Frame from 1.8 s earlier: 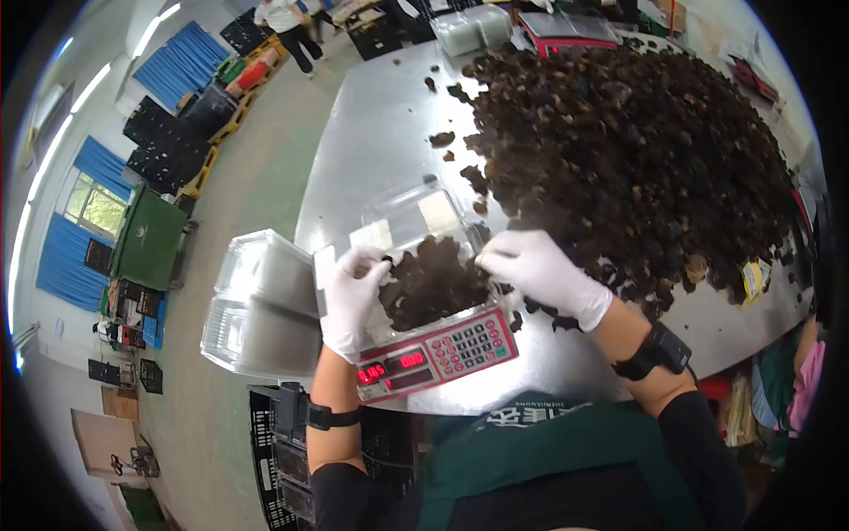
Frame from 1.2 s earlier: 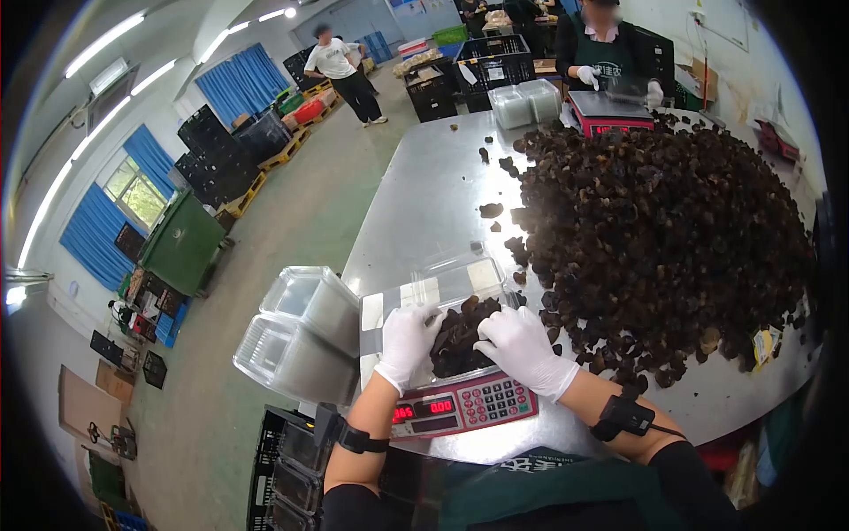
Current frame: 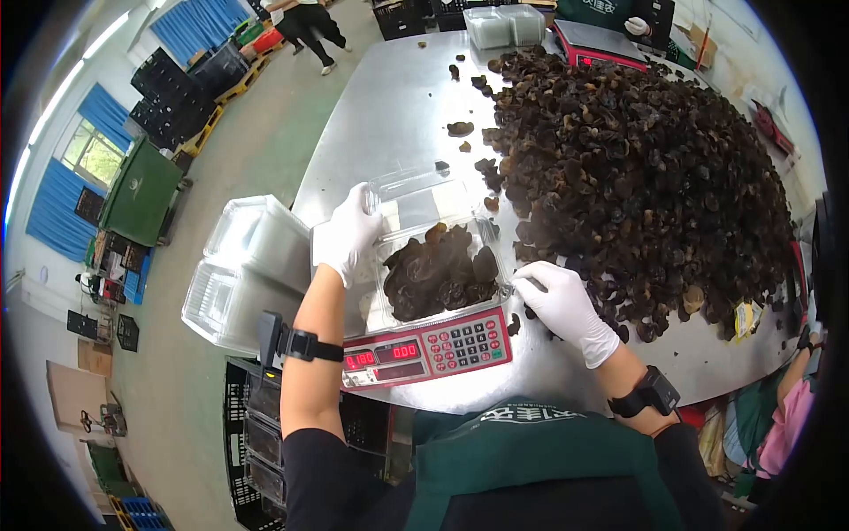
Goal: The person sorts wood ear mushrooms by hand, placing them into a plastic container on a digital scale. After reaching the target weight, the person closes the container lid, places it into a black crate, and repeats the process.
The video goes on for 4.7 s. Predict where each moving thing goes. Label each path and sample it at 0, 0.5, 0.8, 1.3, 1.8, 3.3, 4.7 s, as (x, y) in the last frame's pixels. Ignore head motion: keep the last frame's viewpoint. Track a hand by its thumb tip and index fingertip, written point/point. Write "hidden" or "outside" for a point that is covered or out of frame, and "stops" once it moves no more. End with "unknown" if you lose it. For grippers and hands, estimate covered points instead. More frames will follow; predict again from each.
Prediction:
tan wood ear mushroom piece: (692, 297) (692, 297) (692, 297) (692, 297) (692, 297) (716, 305) hidden
dark wood ear mushroom piece: hidden hidden (475, 257) (477, 251) (545, 309) hidden hidden
left hand: (377, 212)/(360, 188) (364, 212)/(355, 185) (451, 268)/(455, 256) (451, 280)/(456, 270) (543, 326)/(551, 280) (564, 377)/(572, 369) (585, 384)/(591, 382)
right hand: (516, 283)/(519, 275) (492, 261)/(496, 258) (488, 264)/(496, 259) (499, 246)/(497, 245) (554, 311)/(567, 312) (721, 299)/(709, 295) (685, 429)/(690, 430)

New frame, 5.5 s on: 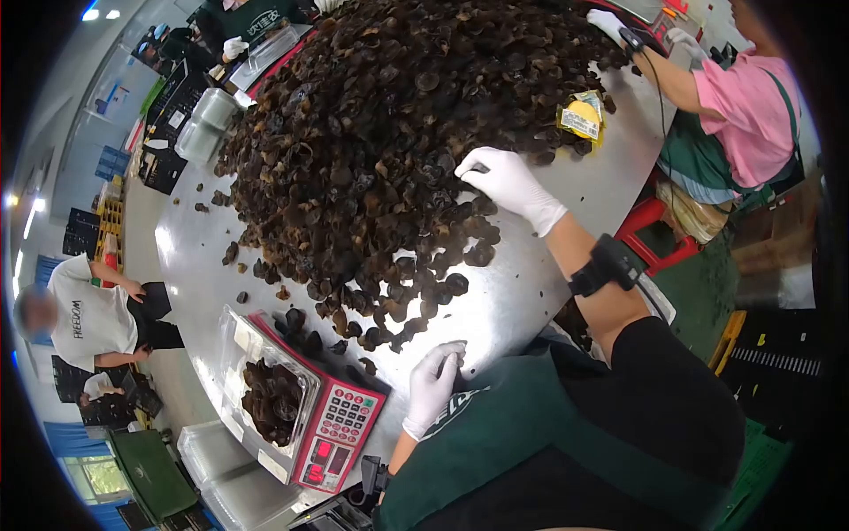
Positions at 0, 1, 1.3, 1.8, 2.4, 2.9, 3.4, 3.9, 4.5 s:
clear plastic clamshell container: (265, 396) (265, 396) (265, 396) (262, 394) (255, 395) (261, 400) (269, 401) (305, 436) outside
dark wood ear mushroom piece: (475, 169) (274, 381) (274, 379) hidden hidden hidden hidden hidden hidden
left hand: (453, 357)/(462, 350) (396, 441)/(397, 425) (310, 478)/(307, 464) (207, 394)/(203, 392) (214, 421)/(199, 397) (272, 451)/(248, 434) (279, 450)/(264, 429) (287, 519)/(275, 475) outside
right hand: (463, 178)/(462, 175) (254, 386)/(263, 373) (245, 337)/(261, 345) (297, 389)/(291, 394) (276, 361)/(280, 361) (282, 368)/(304, 379) (297, 388)/(316, 401) (345, 396)/(369, 403) (307, 444)/(334, 450)

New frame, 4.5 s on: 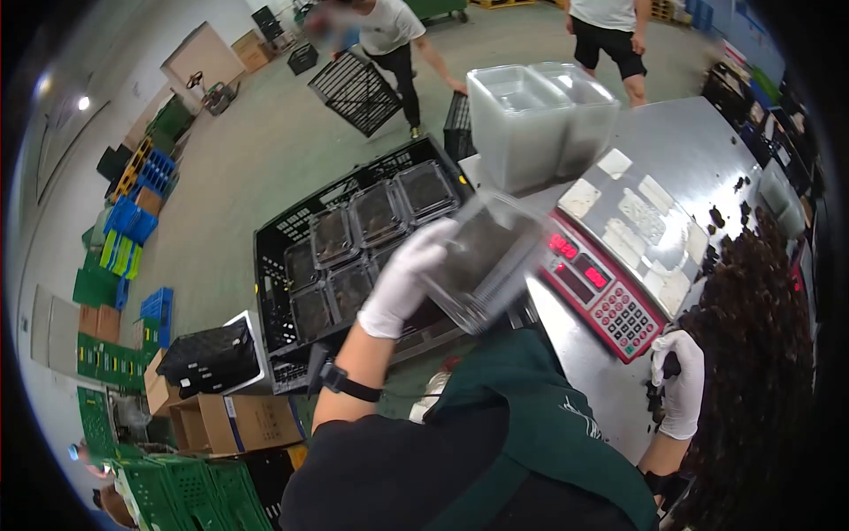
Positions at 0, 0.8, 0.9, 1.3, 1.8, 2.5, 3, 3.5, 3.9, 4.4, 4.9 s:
clear plastic clamshell container: hidden hidden hidden (520, 109) (596, 139) (643, 222) (639, 236) (656, 247) stops
handful of wood ear mushrooms: hidden hidden hidden hidden hidden (715, 331) (735, 379) (730, 288) (660, 241) (674, 262) (674, 262)
handful of wood ear mushrooms: hidden hidden hidden hidden hidden hidden hidden hidden hidden (759, 362) (755, 339)
left hand: (440, 249)/(452, 225) (441, 123)/(439, 104) (530, 104)/(524, 93) (535, 98)/(527, 102) (639, 180)/(649, 166) (657, 264)/(674, 249) (598, 195)/(606, 178) (636, 251)/(648, 224) (631, 252)/(641, 210) (647, 255)/(644, 215) (646, 256)/(649, 221)
right hand: (683, 334)/(660, 349) (691, 397)/(675, 397) (695, 418)/(682, 413) (664, 491)/(658, 483) (689, 458)/(693, 449) (702, 328)/(724, 307) (755, 366)/(749, 358) (753, 264)/(735, 257) (668, 247)/(670, 234) (741, 351)/(773, 336) (755, 331)/(757, 332)

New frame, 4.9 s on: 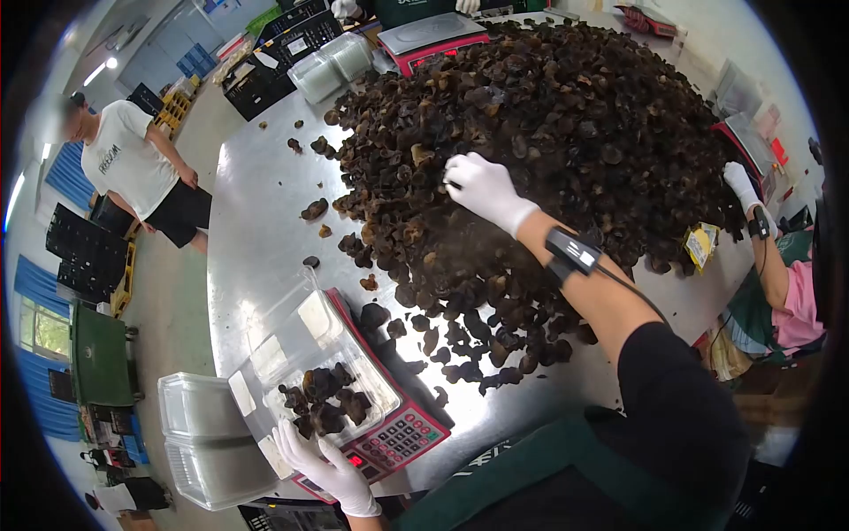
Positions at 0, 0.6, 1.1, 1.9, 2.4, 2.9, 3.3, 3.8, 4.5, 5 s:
handful of wood ear mushrooms: (462, 186) (508, 272) (349, 349) (315, 397) (315, 397) (315, 397) (315, 397) hidden hidden hidden
handful of wood ear mushrooms: hidden hidden hidden hidden (490, 190) (456, 207) (454, 252) (284, 424) stops
small clump of wood ear mushrooms: hidden hidden hidden hidden hidden hidden hidden hidden (284, 392) (296, 362)
left hand: (319, 440)/(284, 425) (324, 441)/(291, 424) (322, 437)/(276, 421) (303, 427)/(242, 402) (312, 409)/(300, 404) (276, 435)/(237, 411) (287, 441)/(253, 419) (296, 452)/(250, 432) (238, 445)/(201, 423) (234, 433)/(200, 408)
right hand: (451, 184)/(453, 181) (509, 231)/(490, 240) (323, 309)/(315, 324) (332, 355)/(304, 342) (475, 207)/(480, 161) (439, 209)/(442, 206) (433, 213)/(418, 224) (291, 436)/(277, 424) (301, 386)/(277, 389) (289, 348)/(275, 351)

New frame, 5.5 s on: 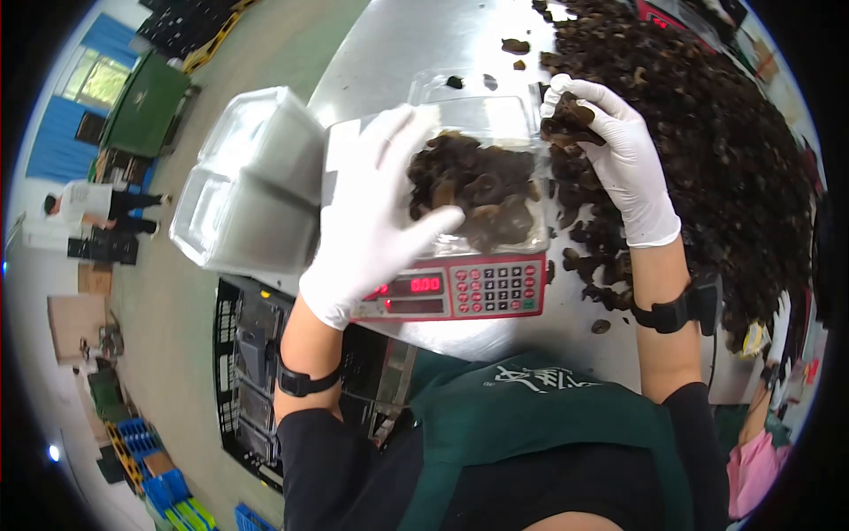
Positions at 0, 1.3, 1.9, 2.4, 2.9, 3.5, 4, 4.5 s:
dark wood ear mushroom piece: hidden (578, 184) (511, 203) (516, 184) (532, 240) (503, 212) hidden hidden
left hand: (443, 211)/(428, 121) (452, 352)/(486, 331) (487, 338)/(502, 336) (500, 205)/(502, 192) (510, 267)/(509, 271) (481, 324)/(481, 328) (285, 165)/(268, 151) (407, 94)/(389, 64)
right hand: (582, 104)/(560, 88) (602, 184)/(597, 182) (532, 204)/(521, 187) (542, 201)/(542, 175) (537, 275)/(533, 245) (534, 232)/(526, 199) (717, 318)/(718, 314) (589, 268)/(569, 267)

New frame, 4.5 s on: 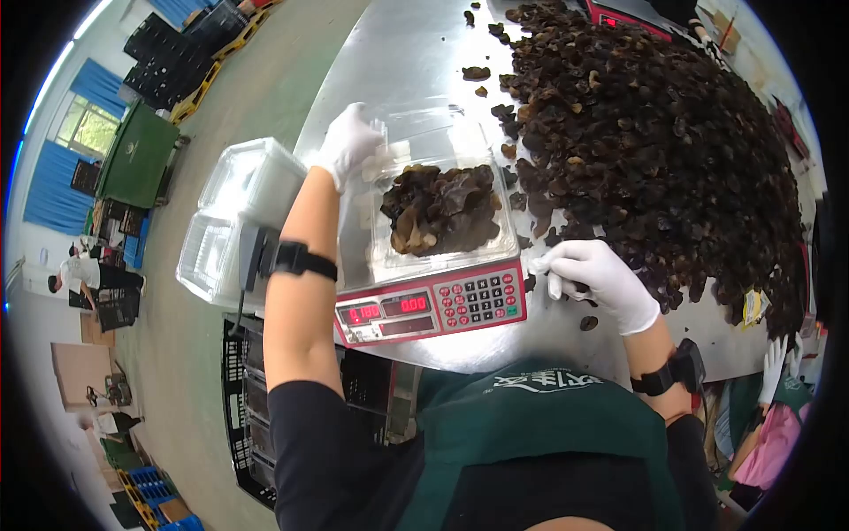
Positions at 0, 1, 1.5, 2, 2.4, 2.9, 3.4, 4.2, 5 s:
clear plastic clamshell container: (442, 199) (454, 245) (465, 290) (375, 382) (278, 412) hidden hidden hidden hidden
clear plastic clamshell container: hidden hidden hidden hidden hidden (198, 276) (237, 251) (431, 190) (410, 191)
left hand: (379, 133)/(360, 107) (404, 315)/(375, 264) (419, 375)/(372, 323) (328, 412)/(332, 367) (278, 439)/(272, 419) (197, 280)/(185, 274) (212, 241)/(211, 251) (436, 259)/(438, 213) (436, 252)/(426, 218)
right hand: (556, 264)/(538, 268) (529, 272)/(529, 289) (544, 309)/(545, 322) (420, 350)/(434, 370) (404, 328)/(407, 347) (574, 275)/(558, 296) (644, 296)/(628, 304) (636, 151)/(645, 115) (586, 80)/(561, 40)

